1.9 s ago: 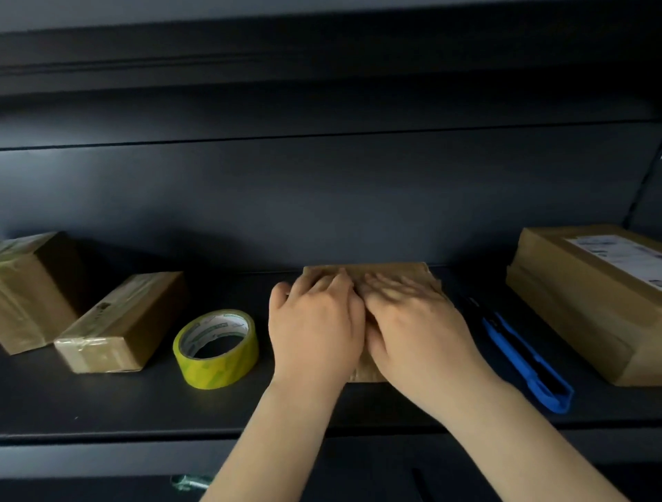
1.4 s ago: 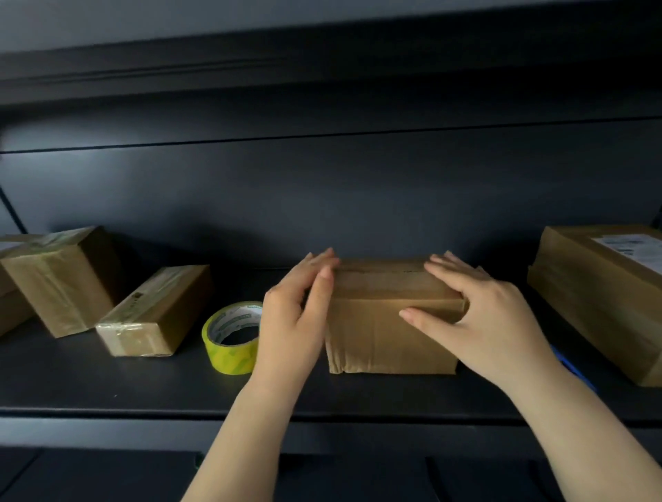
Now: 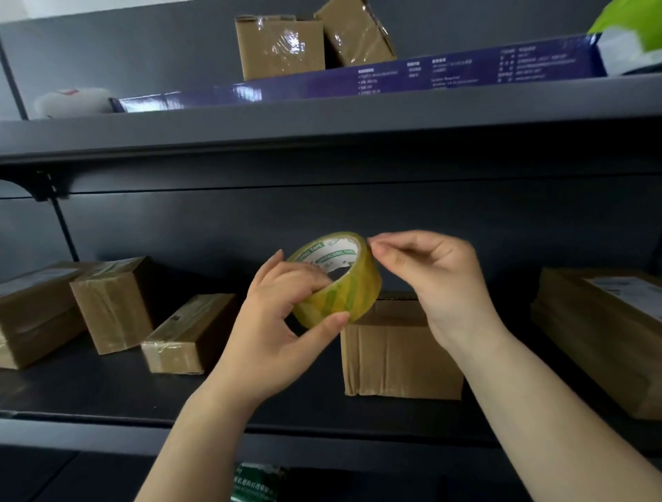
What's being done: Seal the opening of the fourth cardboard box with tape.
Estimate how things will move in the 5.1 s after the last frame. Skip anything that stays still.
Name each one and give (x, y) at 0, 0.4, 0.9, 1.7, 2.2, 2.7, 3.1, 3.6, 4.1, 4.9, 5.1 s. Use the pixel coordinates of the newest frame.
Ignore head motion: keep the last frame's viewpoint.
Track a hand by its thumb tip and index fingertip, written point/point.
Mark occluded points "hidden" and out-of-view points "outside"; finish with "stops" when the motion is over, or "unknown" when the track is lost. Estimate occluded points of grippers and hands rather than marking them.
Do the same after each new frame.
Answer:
small plain brown cardboard box: (401, 350) (401, 350) (401, 350) (401, 350) (401, 347) (397, 339) (399, 348) (395, 334) (405, 330) (405, 320) (398, 314)
yellowish roll of clear tape: (333, 282) (263, 291) (283, 279) (282, 323) (305, 348) (290, 344) (291, 355) (333, 399) (348, 395) (370, 391) (367, 398)
blue utility knife: (514, 366) (514, 366) (514, 366) (514, 366) (514, 366) (514, 366) (514, 366) (514, 366) (526, 358) (475, 341) (508, 351)
left hand: (351, 312)/(345, 297) (290, 255)/(250, 278) (315, 234)/(301, 252) (320, 287)/(300, 302) (337, 315)/(314, 317) (325, 312)/(302, 318) (316, 315)/(332, 303) (358, 342)/(374, 314) (378, 342)/(382, 308) (383, 334)/(392, 305) (384, 341)/(394, 302)
right hand: (371, 250)/(366, 239) (460, 203)/(461, 218) (473, 244)/(475, 256) (464, 298)/(466, 308) (453, 334)/(438, 332) (335, 330)/(337, 288) (415, 301)/(406, 283) (430, 272)/(430, 258) (514, 366)/(523, 350) (476, 339)/(418, 284) (507, 356)/(435, 304)

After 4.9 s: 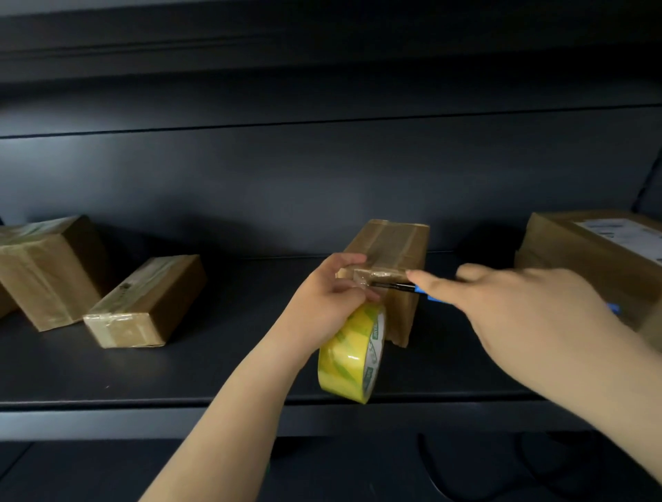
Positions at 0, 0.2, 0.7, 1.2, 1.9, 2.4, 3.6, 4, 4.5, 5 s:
small plain brown cardboard box: (389, 274) (381, 268) (371, 264) (367, 266) (404, 296) (373, 319) stops
yellowish roll of clear tape: (352, 353) (348, 360) (346, 362) (330, 369) (240, 336) (238, 304) (239, 270) (254, 267) (305, 221) (281, 238)
blue utility knife: (486, 298) (524, 308) (511, 339) (514, 338) stops
left hand: (364, 291)/(374, 259) (365, 299)/(377, 256) (373, 302)/(378, 249) (357, 305)/(366, 247) (273, 285)/(280, 234) (277, 257)/(289, 181) (270, 203)/(271, 176) (286, 201)/(296, 184) (264, 172)/(271, 204) (329, 289)/(329, 264)
right hand: (470, 291)/(406, 232) (502, 309)/(426, 254) (472, 310)/(475, 290) (350, 263)/(346, 234) (334, 267)/(346, 246) (290, 211)/(284, 267) (305, 196)/(296, 250) (294, 230)/(312, 269) (317, 232)/(314, 170) (296, 236)/(297, 176)

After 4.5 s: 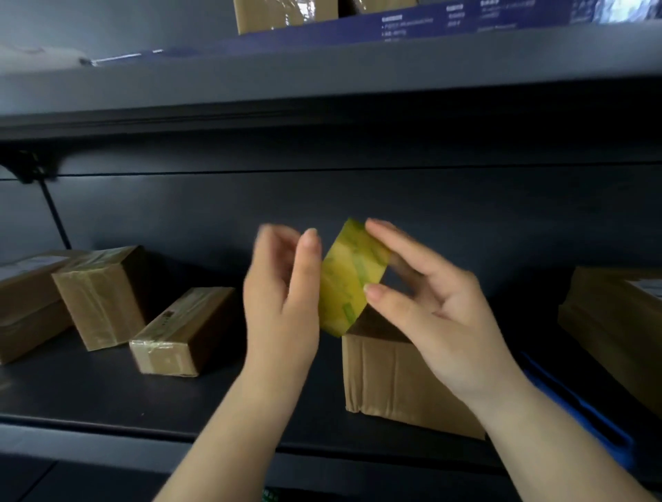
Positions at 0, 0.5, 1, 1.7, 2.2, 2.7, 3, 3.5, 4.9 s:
yellowish roll of clear tape: (350, 277) (325, 290) (323, 306) (340, 298) (341, 290) (340, 286) (341, 279) (337, 279) (333, 243)
left hand: (317, 232)/(320, 260) (369, 343)/(369, 318) (359, 354)/(356, 343) (375, 346)/(372, 330) (379, 340)/(380, 326) (375, 335)/(370, 329) (376, 326)/(370, 323) (371, 329)/(359, 323) (370, 286)/(348, 288)
right hand: (360, 288)/(360, 228) (341, 292)/(344, 234) (355, 306)/(358, 288) (379, 300)/(385, 273) (389, 288)/(386, 287) (386, 291)/(383, 286) (384, 286)/(397, 255) (382, 276)/(377, 281) (390, 235)/(373, 231)

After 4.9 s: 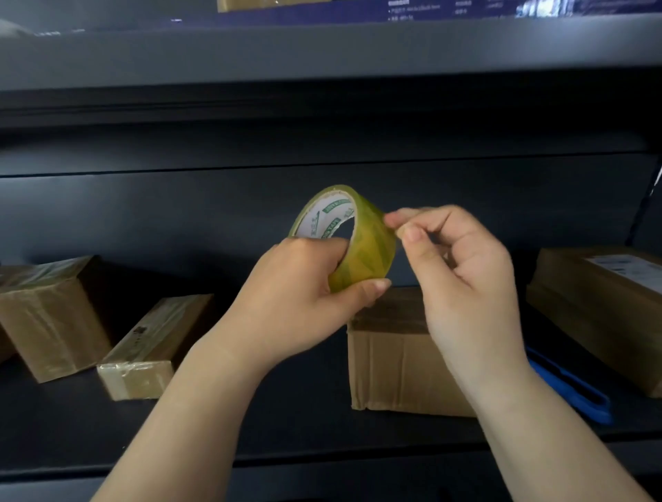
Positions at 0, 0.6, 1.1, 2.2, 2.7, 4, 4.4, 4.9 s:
small plain brown cardboard box: (412, 354) (412, 354) (412, 354) (412, 354) (421, 355) (377, 343) (348, 322) (394, 333)
yellowish roll of clear tape: (343, 238) (347, 259) (293, 257) (301, 334) (308, 348) (280, 323) (243, 294) (241, 342)
left hand: (393, 280)/(357, 285) (390, 245)/(331, 269) (306, 215)/(283, 251) (346, 321)/(324, 322) (351, 317)/(320, 327) (328, 281)/(301, 296) (274, 249)/(261, 278) (302, 316)/(259, 324)
right hand: (404, 226)/(385, 224) (436, 199)/(446, 212) (517, 211)/(527, 231) (490, 327)/(500, 310) (344, 366)/(335, 283) (303, 347)/(305, 285) (331, 315)/(320, 231) (425, 322)/(412, 260)

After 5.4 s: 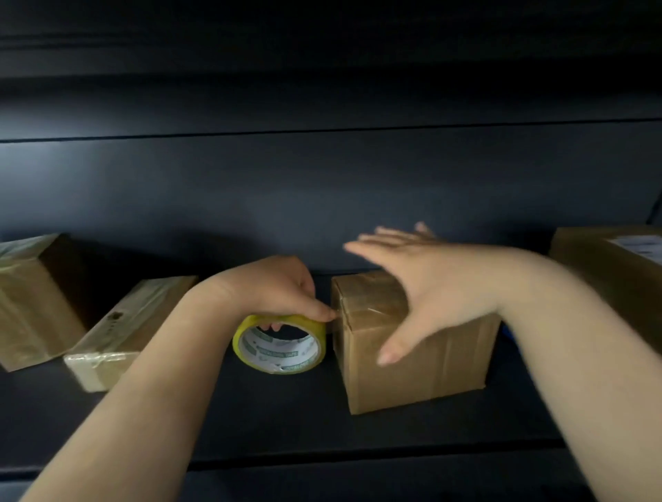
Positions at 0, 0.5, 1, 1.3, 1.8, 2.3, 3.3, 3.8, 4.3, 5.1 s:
small plain brown cardboard box: (414, 337) (358, 294) (378, 312) (397, 319) (375, 293) (397, 321) (389, 316) (375, 293) (377, 281) (378, 282)
yellowish roll of clear tape: (279, 342) (195, 300) (254, 311) (288, 300) (271, 273) (237, 328) (293, 362) (344, 370) (368, 369) (360, 371)
blue utility knife: (615, 397) (615, 397) (615, 397) (615, 397) (615, 397) (615, 397) (615, 397) (615, 397) (615, 397) (475, 314)
left hand: (339, 316)/(305, 321) (237, 239)/(212, 277) (333, 269)/(265, 291) (365, 259)/(303, 279) (278, 233)/(259, 260) (301, 269)/(234, 305) (331, 311)/(331, 311) (365, 311)/(350, 285) (382, 307)/(377, 271) (365, 311)/(377, 272)
right hand: (375, 368)/(337, 240) (330, 321)/(305, 197) (398, 311)/(381, 228) (360, 335)/(326, 212) (359, 312)/(333, 190) (439, 317)/(422, 241) (362, 279)/(370, 250) (378, 263)/(354, 247) (463, 241)/(467, 222) (455, 324)/(447, 302)

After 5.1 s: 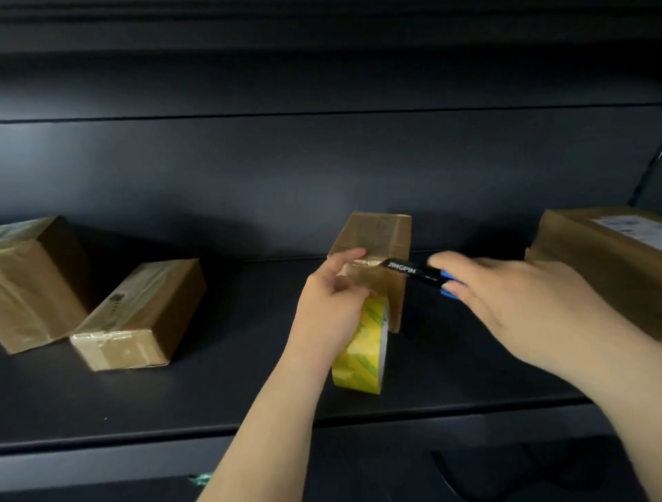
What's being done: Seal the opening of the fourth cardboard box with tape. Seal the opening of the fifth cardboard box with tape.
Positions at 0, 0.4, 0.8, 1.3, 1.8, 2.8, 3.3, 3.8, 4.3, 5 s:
small plain brown cardboard box: (374, 264) (379, 263) (377, 263) (374, 265) (384, 278) (361, 288) (367, 286) stops
yellowish roll of clear tape: (361, 344) (360, 343) (361, 342) (358, 344) (315, 349) (234, 358) (224, 383) (387, 334) (515, 325) (473, 302)
blue utility knife: (471, 285) (510, 304) (517, 336) (544, 351) (588, 375) (588, 375) (588, 375) (584, 312) outside outside
left hand: (365, 287)/(377, 250) (365, 283)/(375, 248) (366, 285)/(376, 247) (361, 288)/(376, 245) (296, 263)/(318, 212) (267, 306)/(283, 244) (248, 307)/(276, 276) (402, 253)/(396, 236) (513, 273)/(522, 276) (525, 287)/(531, 283)
right hand: (451, 297)/(444, 276) (447, 290)/(418, 269) (475, 293)/(470, 287) (357, 259)/(354, 230) (331, 258)/(357, 229) (375, 275)/(394, 221) (395, 304)/(422, 254) (526, 305)/(524, 273) outside outside

